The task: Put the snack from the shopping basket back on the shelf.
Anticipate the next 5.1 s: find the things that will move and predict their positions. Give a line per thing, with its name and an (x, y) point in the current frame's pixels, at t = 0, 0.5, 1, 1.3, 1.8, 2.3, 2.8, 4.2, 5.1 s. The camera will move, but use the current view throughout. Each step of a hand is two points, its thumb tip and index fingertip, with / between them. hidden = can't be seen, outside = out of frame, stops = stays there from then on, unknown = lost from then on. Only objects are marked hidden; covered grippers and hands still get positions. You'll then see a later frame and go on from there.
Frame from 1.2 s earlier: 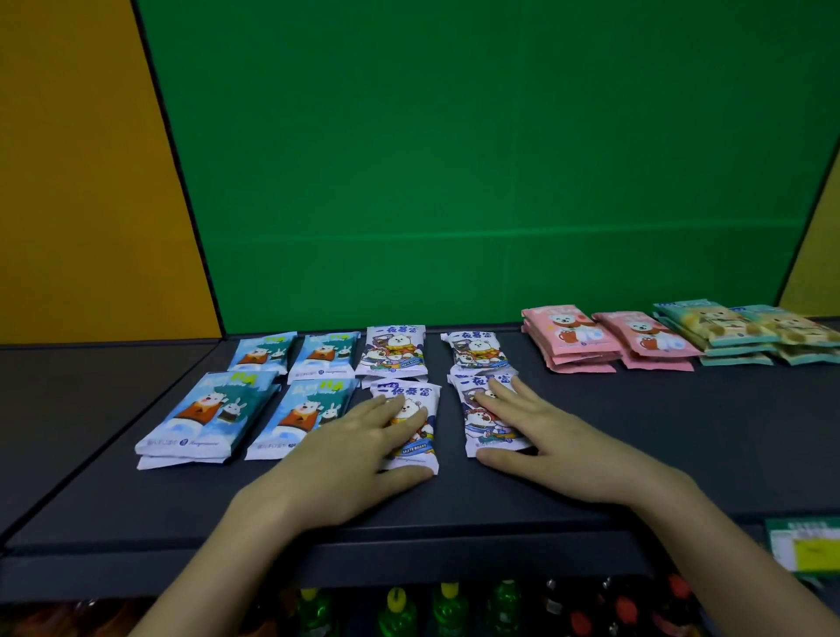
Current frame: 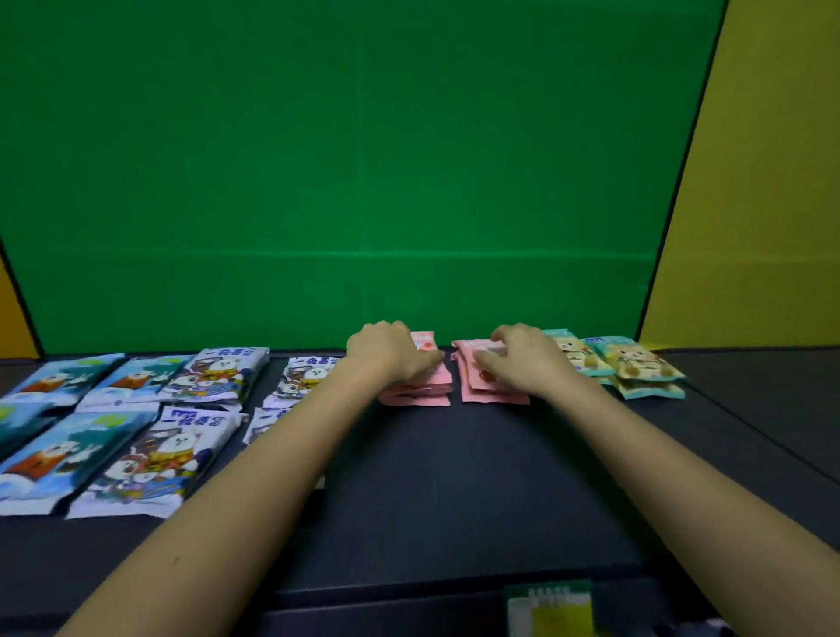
pink bear snack packet: (417, 357) (419, 356) (434, 420) (436, 463) (425, 447) (416, 446) stops
pink bear snack packet: (488, 364) (485, 363) (526, 422) (528, 448) (520, 442) (527, 441) stops
teal and yellow snack packet: (575, 352) (575, 352) (575, 352) (575, 352) (575, 352) (575, 352) (575, 352) (616, 381) (643, 442)
teal and yellow snack packet: (634, 359) (634, 359) (634, 359) (634, 359) (634, 359) (634, 359) (634, 359) (699, 384) (724, 439)
left hand: (444, 348)/(395, 338) (449, 351)/(396, 335) (466, 410)/(413, 378) (461, 440)/(425, 401) (442, 470)/(432, 416) (447, 368)/(398, 346) (452, 346)/(398, 319) (658, 379)/(574, 363) (665, 462)/(637, 434)
right hand: (475, 349)/(495, 341) (452, 358)/(492, 333) (497, 418)/(508, 384) (504, 441)/(502, 392) (510, 456)/(495, 398) (468, 383)/(486, 366) (495, 339)/(495, 323) (682, 382)/(680, 346) (734, 472)/(683, 408)

